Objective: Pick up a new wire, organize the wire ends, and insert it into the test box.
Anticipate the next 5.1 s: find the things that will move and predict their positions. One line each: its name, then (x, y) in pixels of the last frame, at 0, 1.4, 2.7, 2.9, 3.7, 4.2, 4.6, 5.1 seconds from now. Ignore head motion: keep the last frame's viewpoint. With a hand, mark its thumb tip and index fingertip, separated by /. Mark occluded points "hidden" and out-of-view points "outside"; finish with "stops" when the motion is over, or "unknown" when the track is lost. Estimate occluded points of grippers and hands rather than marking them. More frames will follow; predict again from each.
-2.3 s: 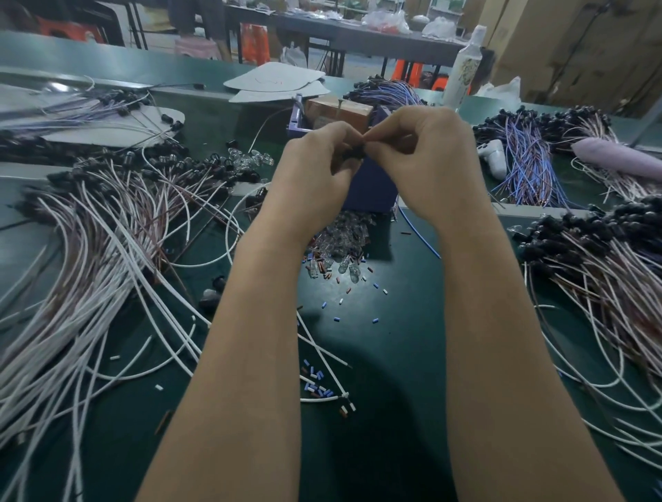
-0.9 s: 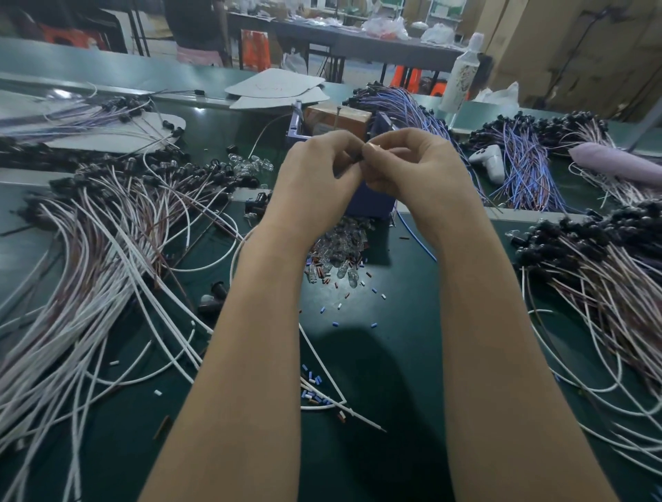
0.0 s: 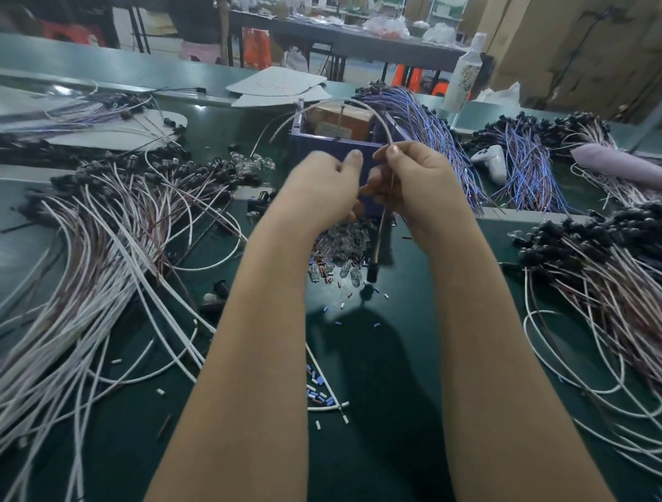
white and brown wire with black socket: (391, 150) (368, 199) (378, 275) (379, 274) (398, 287) stops
left hand: (359, 152)/(358, 194) (367, 201)/(374, 217) (340, 182)/(337, 168) (344, 173)/(341, 155) (370, 212)/(378, 216) (350, 175)/(352, 180) (352, 186)/(349, 185) (350, 189)/(346, 186)
right hand: (388, 151)/(374, 161) (371, 103)/(366, 143) (411, 189)/(397, 185) (403, 188)/(392, 190) (397, 194)/(383, 195) (401, 200)/(395, 220) (392, 195)/(386, 195) (388, 189)/(382, 186)

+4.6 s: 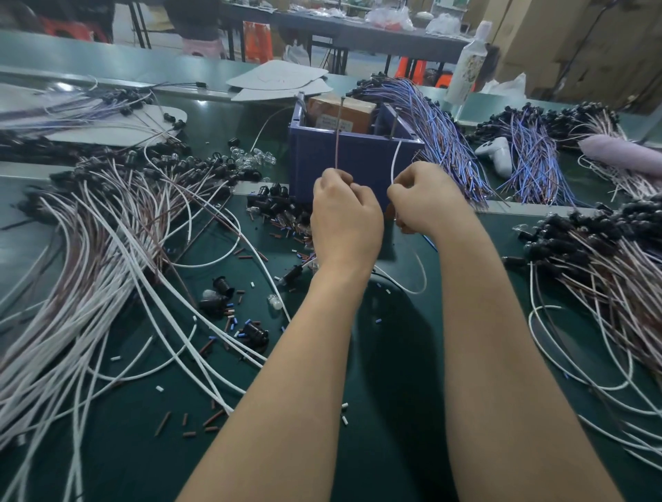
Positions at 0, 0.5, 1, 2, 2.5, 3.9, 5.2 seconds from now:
white and brown wire with black socket: (398, 286) (398, 285) (398, 283) (399, 284) (401, 284) (400, 285) (356, 312)
left hand: (352, 180)/(349, 179) (351, 183)/(346, 180) (353, 183)/(345, 178) (350, 187)/(328, 175) (358, 189)/(347, 178) (366, 193)/(362, 182) (341, 161)/(338, 165)
right hand: (393, 188)/(387, 188) (389, 182)/(383, 179) (390, 178)/(382, 178) (389, 180)/(382, 180) (391, 179)/(383, 178) (389, 180)/(379, 177) (368, 166)/(361, 151)

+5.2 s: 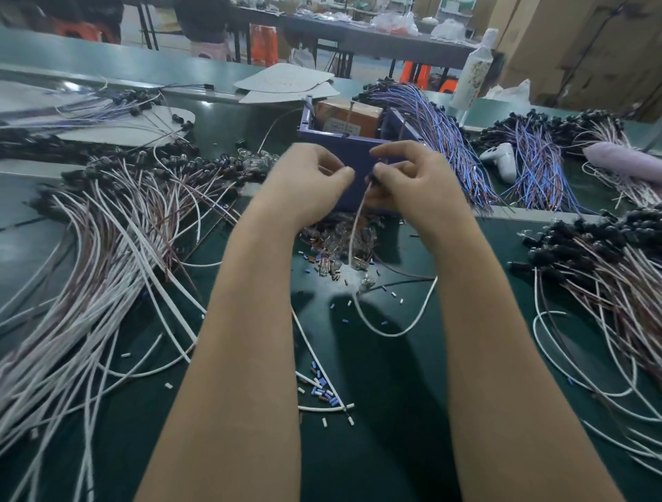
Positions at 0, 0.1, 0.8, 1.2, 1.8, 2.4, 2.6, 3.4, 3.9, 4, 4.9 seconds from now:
white and brown wire with black socket: (362, 315) (338, 315) (338, 296) (325, 292) (315, 302) (329, 289) (329, 290) (323, 292) (312, 314) (314, 314) (322, 311)
tiny clear bulb: hidden hidden hidden (368, 178) (407, 195) hidden hidden hidden hidden hidden hidden
tiny clear bulb: hidden hidden hidden hidden hidden (354, 277) (370, 211) (370, 177) (382, 177) (384, 175) hidden
left hand: (350, 165)/(346, 168) (378, 175)/(370, 173) (360, 183)/(361, 190) (367, 184)/(364, 192) (360, 201)/(355, 219) (347, 184)/(351, 169) (348, 185)/(353, 171) (356, 186)/(365, 178) (375, 184)/(381, 176) (376, 182)/(382, 176) (386, 158)/(385, 153)
right hand: (376, 170)/(369, 155) (380, 164)/(373, 161) (359, 168)/(366, 180) (367, 169)/(370, 184) (402, 184)/(396, 195) (356, 276)/(369, 278) (375, 213)/(368, 211) (376, 172)/(372, 168) (387, 173)/(384, 173) (387, 173)/(385, 172) (382, 140)/(385, 149)

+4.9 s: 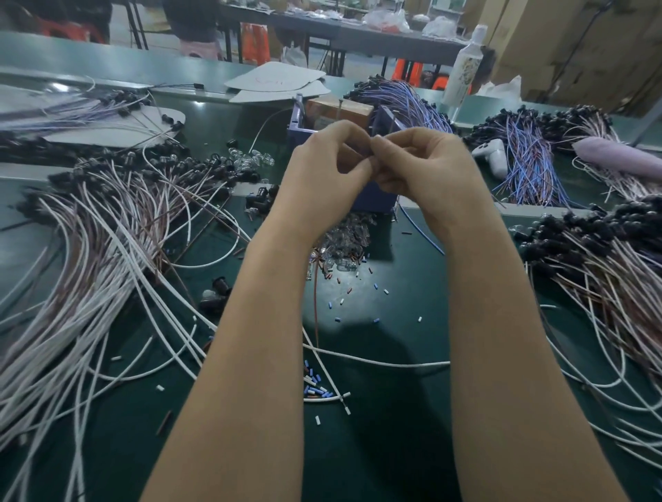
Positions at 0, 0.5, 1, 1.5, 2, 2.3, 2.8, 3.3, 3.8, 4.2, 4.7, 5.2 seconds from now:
white and brown wire with black socket: (316, 311) (328, 156) (414, 127) (345, 155) (366, 191) (336, 227) (364, 295) (369, 312) (369, 318) (368, 320) (365, 306) (363, 301)
left hand: (377, 156)/(375, 151) (350, 151)/(352, 181) (258, 71)/(273, 86) (336, 145)/(349, 146) (328, 128)/(348, 142) (311, 128)/(333, 143) (354, 170)/(361, 199) (321, 169)/(322, 161) (335, 180)/(336, 168) (355, 224)/(357, 227) (314, 165)/(314, 171) (299, 154)/(299, 161)
right hand: (373, 137)/(376, 147) (370, 144)/(363, 146) (421, 137)/(403, 147) (342, 164)/(341, 183) (359, 169)/(352, 179) (332, 210)/(323, 227) (373, 168)/(367, 162) (382, 174)/(376, 177) (391, 170)/(382, 167) (386, 175)/(377, 174) (404, 167)/(397, 165) (402, 173)/(398, 159)

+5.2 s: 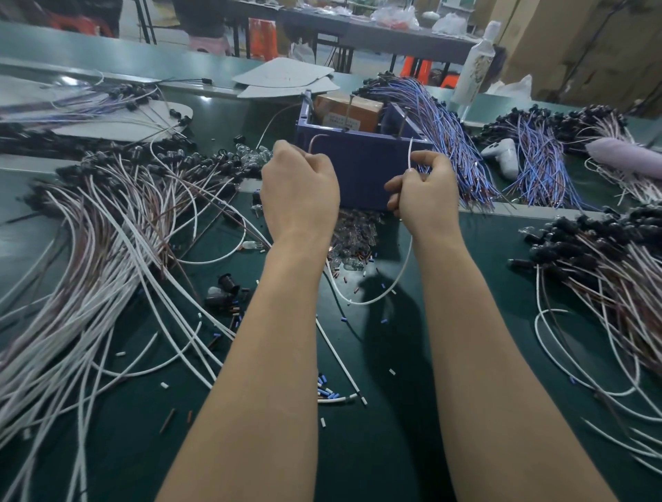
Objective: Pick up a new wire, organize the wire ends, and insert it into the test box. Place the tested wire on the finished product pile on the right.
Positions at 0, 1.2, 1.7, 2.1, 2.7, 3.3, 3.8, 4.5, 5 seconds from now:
white and brown wire with black socket: (370, 301) (373, 304) (372, 303) (373, 302) (374, 302) (368, 308) (392, 295) outside outside
left hand: (309, 151)/(308, 157) (339, 169)/(340, 173) (349, 178)/(351, 182) (349, 177)/(347, 181) (344, 173)/(341, 179) (372, 206)/(368, 215) (315, 194)/(296, 211) (611, 50)/(639, 60) outside/(656, 342)
right hand: (413, 171)/(409, 157) (401, 173)/(398, 153) (405, 172)/(401, 154) (405, 174)/(401, 154) (402, 176)/(397, 154) (429, 146)/(435, 132) (318, 231)/(321, 220) outside outside

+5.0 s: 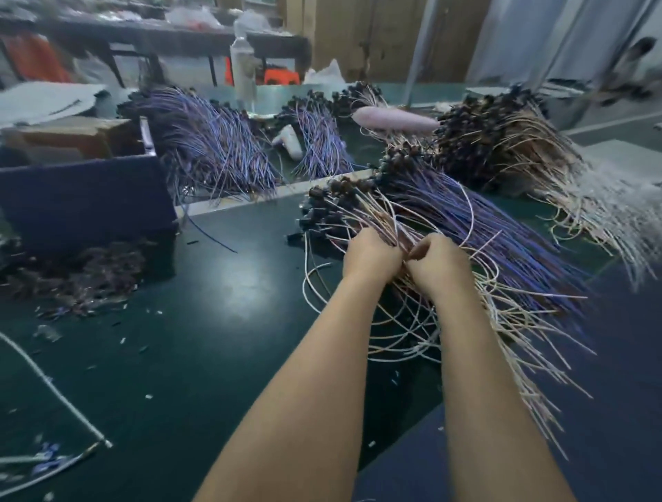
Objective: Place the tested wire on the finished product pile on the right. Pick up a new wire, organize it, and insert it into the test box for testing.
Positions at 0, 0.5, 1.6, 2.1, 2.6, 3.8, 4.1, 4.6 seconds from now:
white and brown wire with black socket: (403, 243) (354, 237) hidden hidden hidden hidden hidden hidden
white and brown wire with black socket: hidden hidden (3, 245) (138, 208) (122, 198) (101, 178) (133, 257) (151, 277)
left hand: (395, 249)/(390, 262) (61, 172)/(66, 165) outside (29, 151)/(46, 150) (75, 207)/(99, 231) outside outside (82, 213)/(100, 242)
right hand: (411, 259)/(411, 254) (126, 229)/(126, 232) outside (152, 141)/(132, 130) (164, 175)/(161, 197) (120, 157)/(116, 168) (59, 225)/(52, 244) (114, 169)/(93, 188)

